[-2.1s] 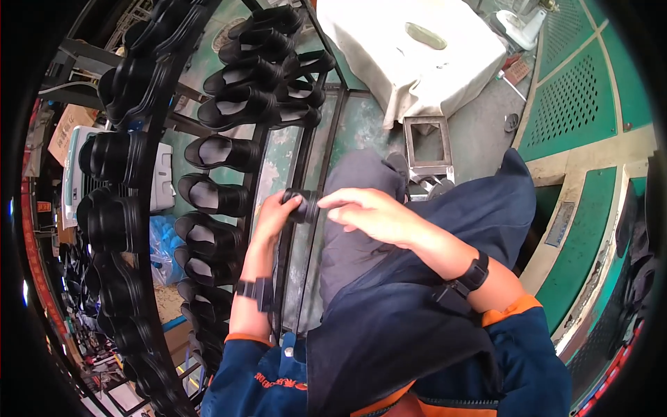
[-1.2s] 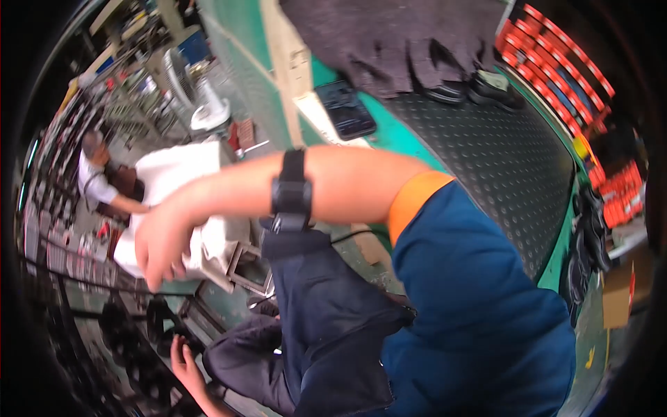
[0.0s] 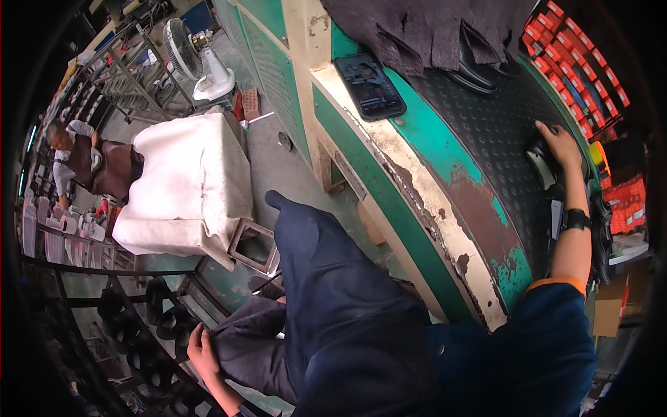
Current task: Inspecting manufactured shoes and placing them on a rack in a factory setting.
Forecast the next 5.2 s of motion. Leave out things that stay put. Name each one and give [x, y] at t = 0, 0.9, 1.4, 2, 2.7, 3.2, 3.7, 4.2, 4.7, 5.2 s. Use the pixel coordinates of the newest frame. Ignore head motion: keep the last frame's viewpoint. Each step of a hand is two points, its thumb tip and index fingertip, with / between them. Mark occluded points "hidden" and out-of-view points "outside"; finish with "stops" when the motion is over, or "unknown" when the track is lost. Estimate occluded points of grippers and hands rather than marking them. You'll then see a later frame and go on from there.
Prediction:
black leather shoe: [544, 165] [417, 266] [290, 319] [284, 327] [290, 333] [301, 323] [306, 317] [284, 339] [284, 346] [282, 351]
pale green shoe last: [540, 167] [203, 364] hidden hidden hidden [262, 290] [271, 304] hidden hidden hidden
left hand: [203, 333]/[200, 324] [320, 386]/[216, 296] [262, 326]/[274, 313] [244, 294]/[256, 287] [247, 294]/[263, 290] [239, 296]/[252, 280] [241, 293]/[261, 283] [219, 296]/[233, 283] [233, 315]/[241, 305] [221, 317]/[233, 310]
right hand: [539, 124]/[557, 128] [545, 91]/[286, 81] [264, 255]/[262, 263] [242, 273]/[247, 282] [252, 270]/[257, 282] [267, 270]/[265, 280] [272, 264]/[268, 276] [238, 305]/[239, 310] [237, 322]/[244, 322] [234, 315]/[239, 319]

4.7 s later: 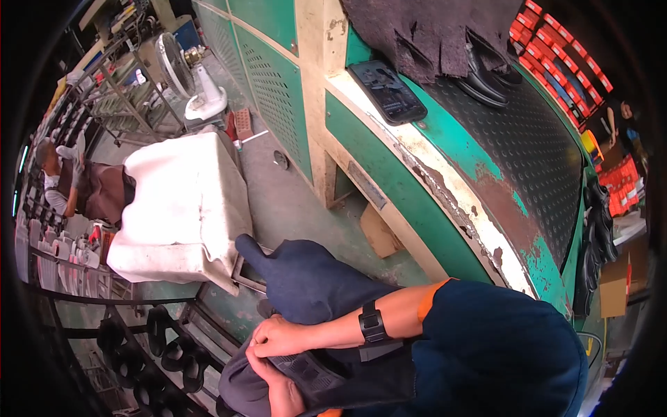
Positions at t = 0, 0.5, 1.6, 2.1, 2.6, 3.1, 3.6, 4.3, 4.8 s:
black leather shoe: [307, 370] [309, 379] [299, 391] outside outside [194, 402] [211, 392] hidden hidden
pale green shoe last: hidden hidden hidden [258, 317] [146, 311] [146, 311] [146, 311] hidden hidden
pale green shoe last: hidden hidden hidden hidden hidden hidden hidden [510, 57] [472, 58]
left hand: [250, 343]/[257, 331] [237, 346]/[250, 338] outside/[295, 376] outside/[209, 412] outside [200, 379]/[199, 368] [244, 376]/[229, 379] [221, 355]/[212, 345] [215, 357]/[210, 349]
right hand: [256, 350]/[263, 349] [253, 343]/[258, 347] [230, 311]/[227, 319] [284, 305]/[279, 338] [157, 304]/[169, 329] [193, 354]/[186, 351] [220, 331]/[220, 334] [329, 60]/[302, 71] [462, 66]/[470, 67]

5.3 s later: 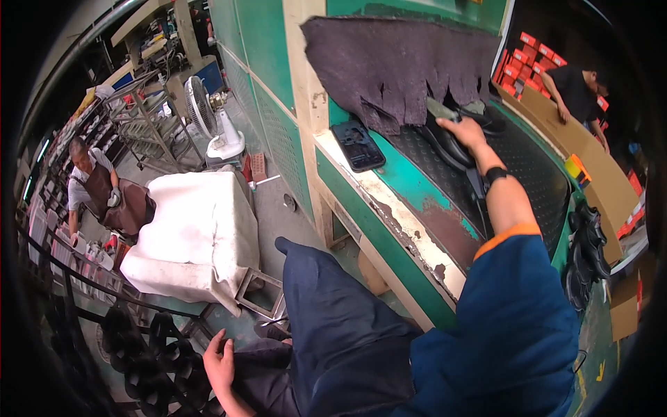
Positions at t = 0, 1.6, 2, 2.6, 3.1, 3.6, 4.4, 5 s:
black leather shoe: [448, 144] [287, 349] [294, 360] [290, 358] [292, 372] [273, 358] [265, 372] [242, 390]
pale green shoe last: [441, 111] hidden hidden hidden hidden hidden hidden [273, 340]
left hand: [229, 344]/[223, 333] [252, 353]/[272, 341] [267, 361]/[253, 350] [249, 312]/[258, 304] [242, 334]/[258, 327] [221, 339]/[232, 318] [226, 403]/[229, 369] [244, 413]/[231, 372]
right hand: [441, 123]/[457, 127] [283, 288]/[278, 300] [270, 307]/[269, 314] [257, 317]/[256, 326] [249, 332]/[245, 337] [240, 304]/[240, 318] [236, 300]/[227, 318] [254, 306]/[261, 328]

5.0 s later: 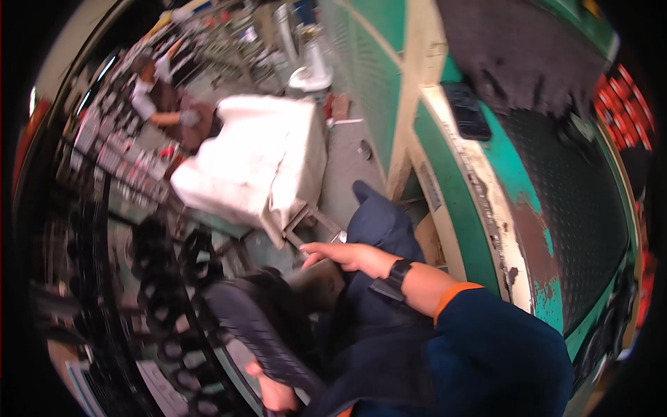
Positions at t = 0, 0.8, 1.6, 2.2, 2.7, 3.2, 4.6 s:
black leather shoe: [261, 332] [245, 376] [256, 373] hidden hidden hidden hidden
black leather shoe: [578, 139] [578, 139] [578, 139] [578, 139] [578, 139] [568, 132] [600, 183]
pale green shoe last: [313, 287] [203, 212] [203, 212] hidden hidden hidden hidden
left hand: [255, 359]/[258, 310] [251, 399]/[237, 386] [270, 366]/[255, 367] [214, 295]/[212, 282] [252, 281]/[248, 272] [260, 275]/[257, 266] [341, 267]/[315, 192]
right hand: [305, 246]/[304, 270] [223, 347]/[229, 358] [262, 358]/[263, 363] [335, 130]/[325, 143] [503, 113]/[485, 112] [568, 87]/[559, 85] [632, 145]/[615, 128]

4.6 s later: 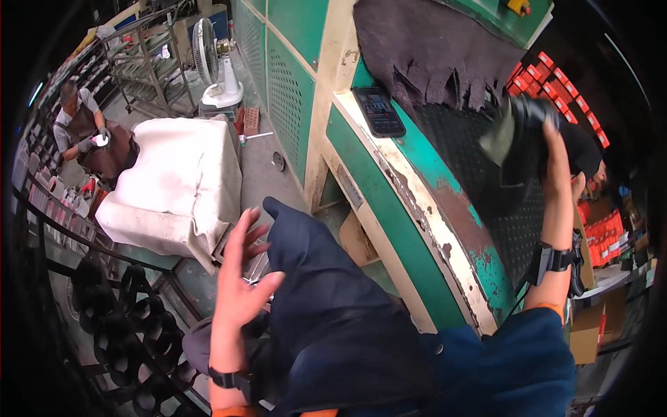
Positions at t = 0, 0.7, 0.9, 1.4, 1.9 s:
black leather shoe: [518, 156] [226, 339] [233, 316] [272, 304] [268, 322]
left hand: [285, 275]/[244, 208] [206, 360]/[225, 324] [210, 332]/[235, 297] [258, 298]/[270, 287] [243, 317]/[254, 307]
right hand: [548, 120]/[529, 109] [397, 67]/[391, 55] [379, 31]/[358, 31] [262, 240]/[255, 245] [251, 257]/[247, 266]

